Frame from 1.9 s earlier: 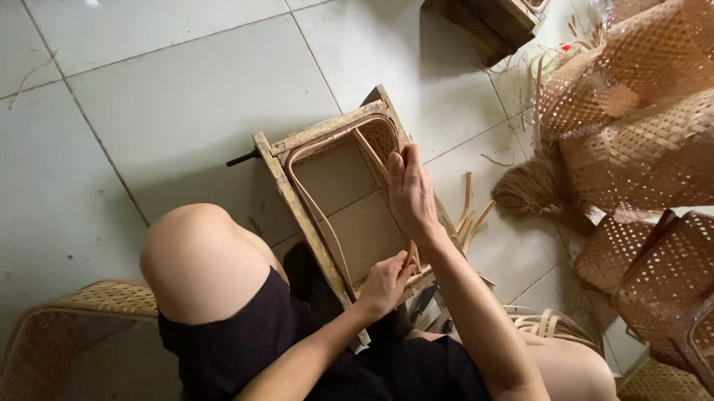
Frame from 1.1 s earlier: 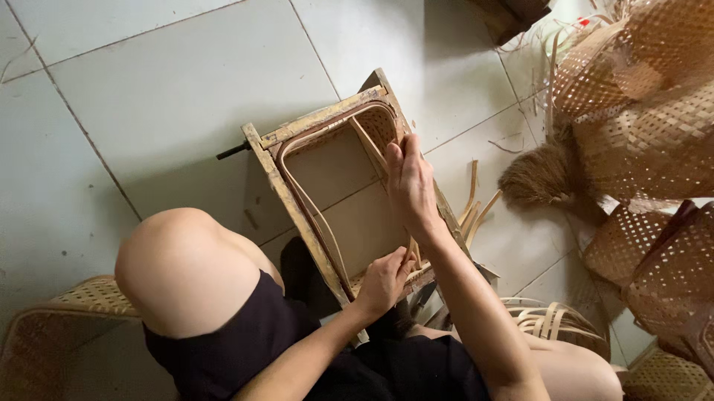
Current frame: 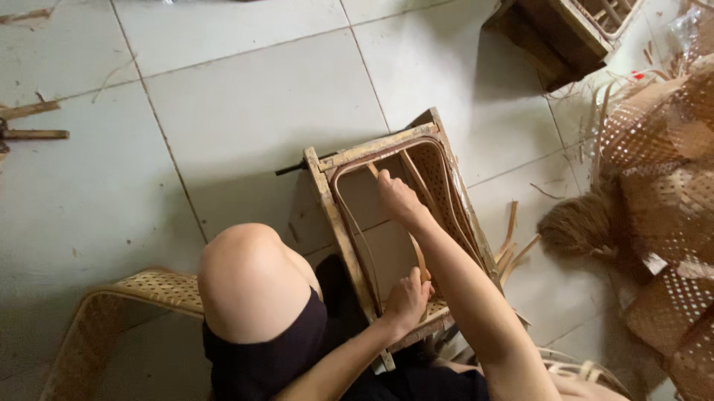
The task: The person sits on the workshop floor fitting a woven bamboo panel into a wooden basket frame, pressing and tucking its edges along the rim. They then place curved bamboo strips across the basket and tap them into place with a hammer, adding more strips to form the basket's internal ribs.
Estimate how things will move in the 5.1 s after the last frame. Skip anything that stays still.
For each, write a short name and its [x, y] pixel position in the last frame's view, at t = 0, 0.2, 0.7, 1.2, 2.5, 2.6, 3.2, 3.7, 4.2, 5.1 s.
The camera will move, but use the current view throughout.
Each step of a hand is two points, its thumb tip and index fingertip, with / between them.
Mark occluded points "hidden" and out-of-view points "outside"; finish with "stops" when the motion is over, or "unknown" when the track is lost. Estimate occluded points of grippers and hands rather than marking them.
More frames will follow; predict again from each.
wooden frame holding woven basket: [399, 234] [399, 234] [402, 231] [489, 255] [388, 215] [390, 216] [404, 211] [407, 212] [412, 209] [417, 201]
hammer: hidden hidden hidden outside [525, 352] [529, 350] [492, 316] [516, 286] [547, 212] [413, 164]
long curved bamboo strip: [412, 237] [415, 238] [430, 201] stops
left hand: [428, 282]/[424, 281] [432, 277]/[428, 276] [510, 320]/[518, 280] [421, 342]/[463, 291] [363, 281]/[389, 250] [367, 281]/[394, 252] [382, 281]/[402, 252] [386, 283]/[404, 253] [389, 282]/[406, 252] [395, 275]/[405, 248]
right hand: [381, 183]/[382, 176] [380, 185]/[381, 173] [378, 314]/[390, 276] [393, 293]/[399, 248] [486, 337]/[500, 344] [494, 338]/[502, 345] [460, 331]/[469, 321] [486, 303]/[492, 291] [509, 224]/[511, 224] [390, 197]/[391, 180]

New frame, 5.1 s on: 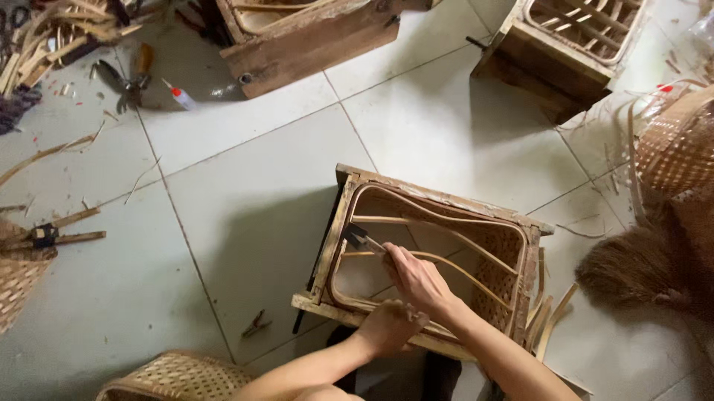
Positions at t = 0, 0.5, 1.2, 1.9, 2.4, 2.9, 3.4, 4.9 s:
wooden frame holding woven basket: [424, 262] [425, 267] [396, 285] [407, 278] [408, 275] stops
hammer: [374, 246] [354, 296] [626, 367] [596, 363] stops
short bamboo strip: [565, 341] [565, 341] [565, 341] [600, 277] [478, 310] [480, 311] [483, 310] [469, 319]
short bamboo strip: [542, 303] [542, 303] [542, 303] [542, 303] [542, 303] [542, 303] [542, 303] [562, 293]
left hand: [410, 348]/[418, 316] [411, 347]/[409, 321] [409, 376]/[419, 338] [410, 373]/[418, 339] [415, 363]/[417, 340] [454, 235]/[458, 217] [456, 226]/[453, 222] [395, 362]/[399, 337]
right hand: [387, 265]/[386, 245] [382, 313]/[371, 286] [598, 366]/[630, 365] [594, 268]/[590, 265] [513, 231]/[492, 239] [490, 220]/[485, 226] [475, 231]/[479, 233] [603, 226]/[594, 220]

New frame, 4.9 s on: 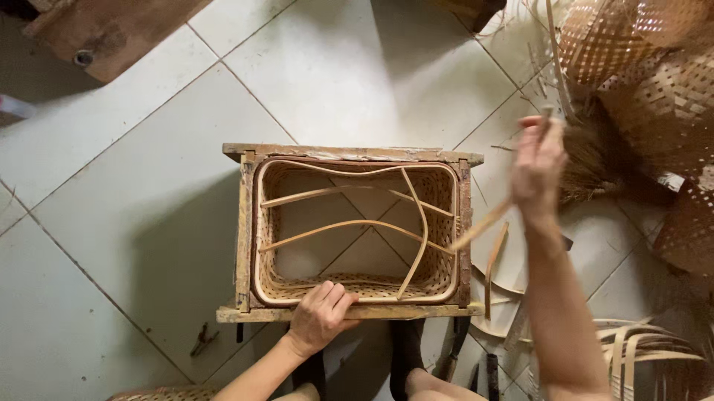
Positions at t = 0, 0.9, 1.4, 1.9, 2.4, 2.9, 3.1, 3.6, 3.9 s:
short bamboo strip: [496, 212] [389, 256] [389, 258] [385, 258] [385, 236] stops
left hand: [356, 321]/[353, 298] [367, 169]/[369, 152] [366, 168]/[365, 157] [365, 162]/[362, 156] [349, 168]/[346, 157] [331, 169]/[329, 159] [329, 169]/[328, 159] stops
right hand: [526, 132]/[517, 128] [384, 177]/[392, 173] [379, 182]/[386, 176] [376, 177]/[384, 175] [364, 170]/[379, 150] [336, 162]/[335, 122] [336, 161]/[335, 121] [328, 167]/[327, 125] [327, 164]/[325, 124]

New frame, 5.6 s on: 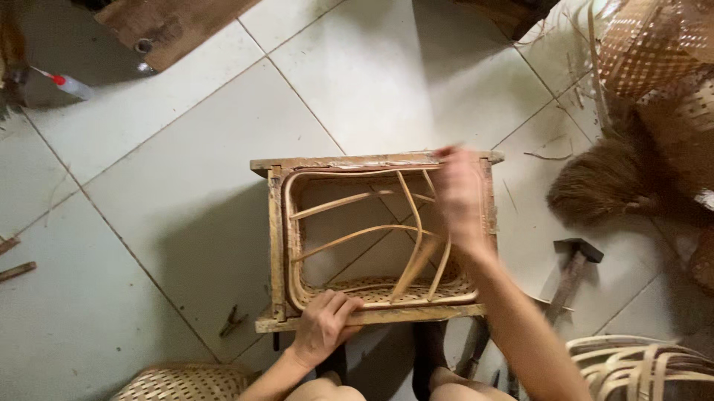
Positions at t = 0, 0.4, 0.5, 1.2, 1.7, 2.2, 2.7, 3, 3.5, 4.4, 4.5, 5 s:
wooden frame holding woven basket: [382, 238] [384, 238] [383, 237] [384, 238] [383, 238] [374, 251] [381, 236] [385, 234] [387, 232] [384, 233] [384, 233] [387, 225]
hammer: [569, 276] [569, 276] [569, 276] [569, 276] [569, 276] [569, 276] [569, 276] [569, 276] [569, 276] [569, 276] [569, 276] [580, 255]
short bamboo strip: [424, 254] [383, 259] [387, 258] [390, 251] [388, 252] [386, 229] stops
short bamboo strip: [538, 301] [538, 301] [538, 301] [538, 301] [538, 301] [538, 301] [536, 152] [350, 252] [348, 252] [357, 235] stops
left hand: [358, 328]/[355, 303] [369, 332]/[353, 305] [373, 321]/[357, 286] [360, 174]/[358, 168] [359, 175]/[358, 169] [314, 187]/[323, 177] [324, 176]/[322, 172] [328, 173]/[328, 168] [330, 170]/[329, 165] [283, 186]/[260, 154] [287, 235]/[255, 194] [300, 283]/[275, 252]
right hand: [458, 156]/[436, 159] [391, 178]/[382, 182] [384, 179]/[381, 183] [371, 188]/[375, 181] [370, 186]/[373, 180] [507, 246]/[510, 243] [535, 161]/[542, 145] [360, 163]/[344, 158] [350, 169]/[342, 173] [474, 203]/[461, 181] [547, 213]/[552, 200] [558, 257]/[569, 264]

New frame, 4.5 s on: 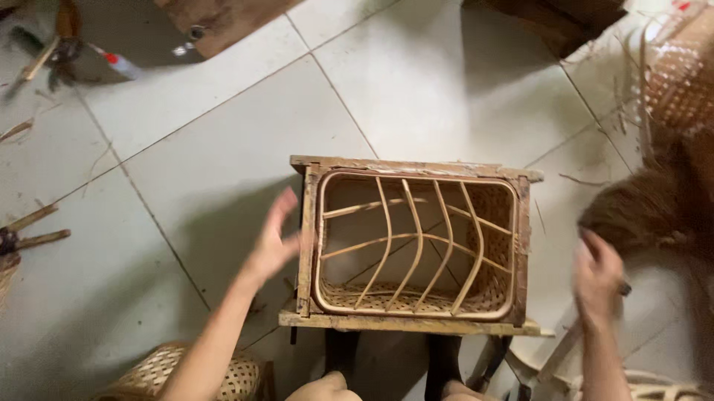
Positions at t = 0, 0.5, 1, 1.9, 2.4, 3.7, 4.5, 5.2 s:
wooden frame holding woven basket: [415, 245] [416, 238] [417, 226] [419, 226] [422, 233] [407, 244] [405, 245] [410, 241]
hammer: [567, 345] [609, 293] [382, 255] [339, 187] [360, 169] [557, 252] [501, 345] [437, 345]
left hand: [317, 237]/[289, 192] [323, 285]/[300, 250] [296, 252]/[313, 239] [333, 274]/[312, 246] [327, 277]/[307, 248] [315, 287]/[299, 265] stops
right hand: [584, 246]/[589, 233] [585, 290]/[596, 299] [429, 284]/[418, 258] [400, 215]/[382, 183] [410, 200]/[396, 168] [554, 291]/[570, 264] [512, 390]/[521, 363] [474, 373]/[465, 341]

